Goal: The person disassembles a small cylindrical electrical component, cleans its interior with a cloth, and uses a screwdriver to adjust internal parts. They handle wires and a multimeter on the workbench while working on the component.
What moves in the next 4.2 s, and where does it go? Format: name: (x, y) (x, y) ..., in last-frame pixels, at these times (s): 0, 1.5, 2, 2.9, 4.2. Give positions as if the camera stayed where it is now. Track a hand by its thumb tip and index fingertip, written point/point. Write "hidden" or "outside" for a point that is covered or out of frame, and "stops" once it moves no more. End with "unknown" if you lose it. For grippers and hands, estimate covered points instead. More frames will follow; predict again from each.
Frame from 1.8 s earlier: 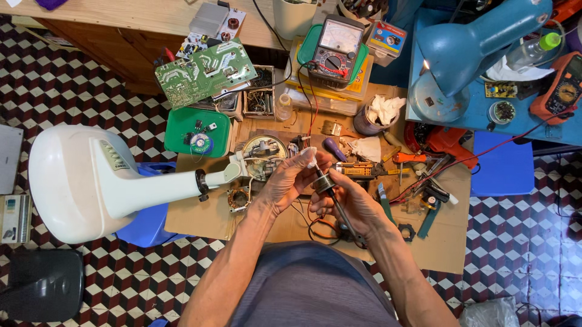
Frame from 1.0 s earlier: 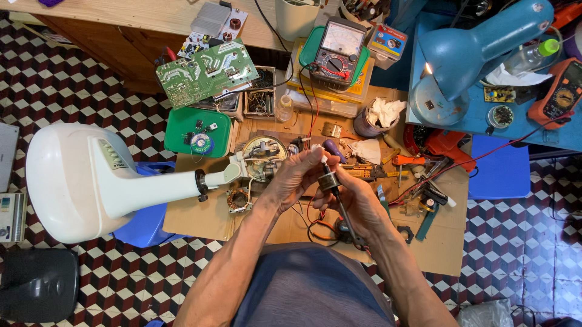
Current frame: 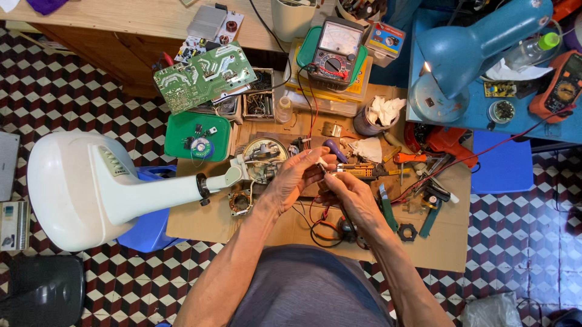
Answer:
metal motor rotor with shaft: (331, 181) (327, 146) (328, 146) (313, 147) (326, 147)
small stained tissue wad: (321, 161) (313, 120) stops
left hand: (317, 152)/(327, 151) (304, 120)/(310, 123) (306, 123)/(311, 125) (308, 123)/(320, 130) (310, 124)/(321, 131)
right hand: (331, 176)/(322, 179) (338, 137)/(322, 147) (342, 139)/(321, 147) (323, 138)/(311, 149) (341, 137)/(319, 144)

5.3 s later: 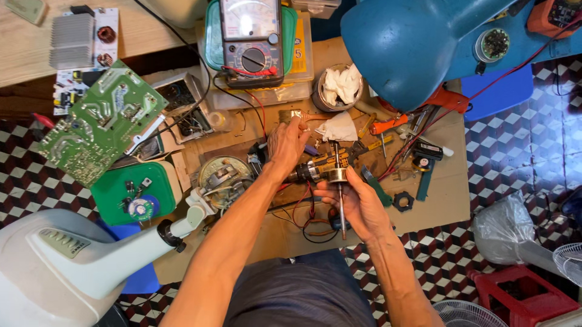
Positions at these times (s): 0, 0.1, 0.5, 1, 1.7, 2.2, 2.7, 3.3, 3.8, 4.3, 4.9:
metal motor rotor with shaft: (337, 175) (338, 167) (333, 161) (312, 175) (299, 179) (271, 190) (285, 196) (294, 201) (278, 228) (277, 228) (274, 222)
small stained tissue wad: (303, 125) (304, 129) (311, 142) stops
white tissue cloth: (337, 127) (337, 127) (337, 127) (337, 127) (337, 127) (340, 132) (339, 132) (337, 163) (307, 203) (296, 208) (296, 202)
left hand: (309, 135)/(302, 130) (309, 132)/(304, 127) (301, 134)/(301, 125) (300, 179)/(302, 166) (301, 181)/(298, 168) (273, 181)/(272, 170) (297, 182)/(302, 182) (307, 190)/(304, 175) (295, 211)/(300, 204) (286, 206)/(293, 200) (292, 209)/(296, 198)
right hand: (352, 169)/(329, 176) (354, 163)/(329, 170) (344, 161)/(325, 156) (317, 182)/(314, 162) (307, 176)/(305, 177) (345, 132)/(359, 124) (353, 136)/(361, 133) (354, 173)/(357, 171) (330, 207)/(331, 196) (292, 230)/(294, 210) (304, 203)/(293, 201)

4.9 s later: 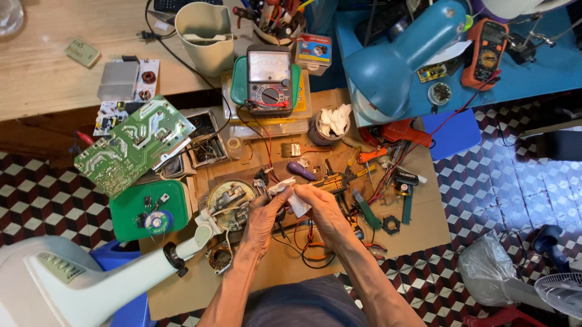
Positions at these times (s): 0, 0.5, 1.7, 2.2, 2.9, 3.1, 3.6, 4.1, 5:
metal motor rotor with shaft: (273, 207) (266, 197) (267, 227) (266, 219) (248, 238) (242, 249) (236, 256) (236, 258) (278, 206)
white tissue cloth: (290, 193) (279, 180) (271, 206) (263, 194) (247, 150) (231, 142) (229, 145) (228, 141) (301, 180)
clear plastic bottle with yellow collar: (235, 147) (235, 147) (235, 147) (235, 147) (235, 147) (235, 147) (235, 147) (229, 148) (289, 186)
left hand: (288, 191)/(291, 188) (283, 183)/(280, 196) (275, 209)/(278, 214) (266, 200)/(274, 203) (246, 214)/(254, 210) (241, 225)/(249, 227) (232, 231)/(241, 230) (232, 235)/(242, 234) (311, 199)/(290, 161)
right hand: (297, 190)/(288, 192) (288, 190)/(286, 190) (328, 125)/(325, 117) (319, 138)/(321, 131) (250, 149)/(247, 144) (238, 144)/(231, 138) (237, 147)/(229, 140) (236, 149)/(226, 139) (305, 192)/(303, 173)

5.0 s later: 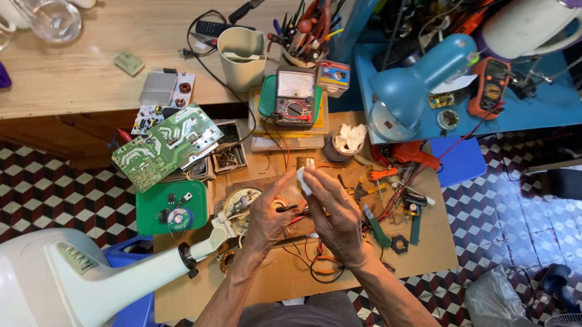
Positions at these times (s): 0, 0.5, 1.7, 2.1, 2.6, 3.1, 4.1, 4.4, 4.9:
metal motor rotor with shaft: (278, 209) (333, 218) (426, 125) (453, 110) (452, 114) (393, 158) (307, 211) (314, 208) (325, 187)
white tissue cloth: (304, 181) (363, 183) (485, 75) (489, 75) (485, 108) (417, 148) (322, 208) (327, 202) (339, 178)
clear plastic bottle with yellow collar: (291, 189) (337, 183) (447, 101) (437, 105) (430, 109) (429, 115) stops
left hand: (311, 205)/(295, 167) (357, 221)/(342, 184) (448, 125)/(428, 112) (463, 111)/(450, 86) (468, 117)/(439, 91) (405, 162)/(388, 144) (294, 200)/(315, 208) (318, 217)/(321, 225) (313, 201)/(310, 205)
right hand: (306, 194)/(306, 172) (362, 195)/(366, 177) (481, 83)/(489, 67) (490, 80)/(491, 74) (498, 106)/(489, 105) (429, 146)/(419, 144) (325, 203)/(317, 200) (325, 200)/(316, 199) (340, 175)/(335, 175)

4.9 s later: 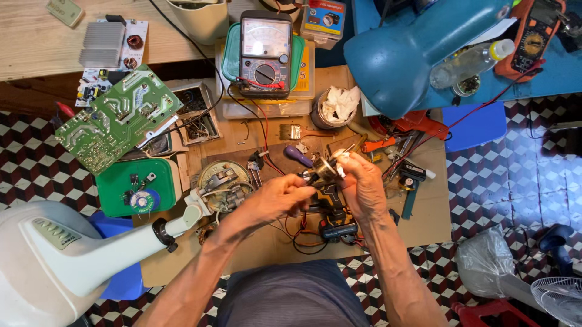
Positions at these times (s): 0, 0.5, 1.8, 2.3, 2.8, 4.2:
metal motor rotor with shaft: (325, 171) (327, 159) (321, 159) (322, 162) (324, 159) (327, 154)
white tissue cloth: (341, 162) (341, 151) (340, 153) (341, 156) (342, 154) (348, 145)
left hand: (310, 189)/(308, 189) (305, 182)/(308, 194) (299, 180)/(292, 185) (296, 191)/(285, 191) (298, 184)/(290, 186) (302, 179)/(315, 189)
right hand: (342, 158)/(336, 158) (344, 149)/(340, 144) (341, 153)/(334, 147) (343, 153)/(335, 148) (346, 153)/(339, 149) (352, 147)/(346, 136)

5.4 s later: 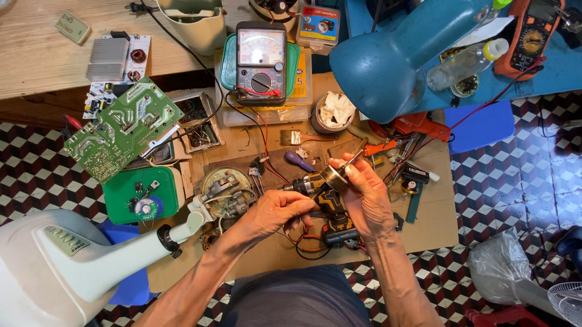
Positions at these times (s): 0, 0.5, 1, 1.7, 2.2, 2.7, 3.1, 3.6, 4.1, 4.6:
metal motor rotor with shaft: (333, 178) (334, 179) (327, 179) (325, 177) (328, 172) (315, 160) (320, 164) (326, 170) (331, 196) (320, 197)
white tissue cloth: (349, 171) (351, 174) (345, 174) (341, 171) (345, 167) (343, 158) (342, 157) (337, 164) (338, 184) (331, 186)
left hand: (309, 202)/(316, 210) (311, 206)/(306, 208) (306, 204)/(297, 204) (302, 202)/(296, 201) (307, 200)/(294, 197) (303, 190)/(298, 190) (302, 191)/(297, 189) (304, 193)/(301, 189) (320, 231)/(318, 234) (320, 229)/(302, 218)
right hand: (353, 170)/(347, 154) (353, 173)/(353, 148) (345, 174)/(349, 148) (343, 169)/(346, 147) (347, 167)/(353, 141) (355, 161)/(351, 139) (349, 155)/(345, 135) (342, 165)/(344, 142) (341, 183)/(340, 167) (334, 184)/(333, 170)

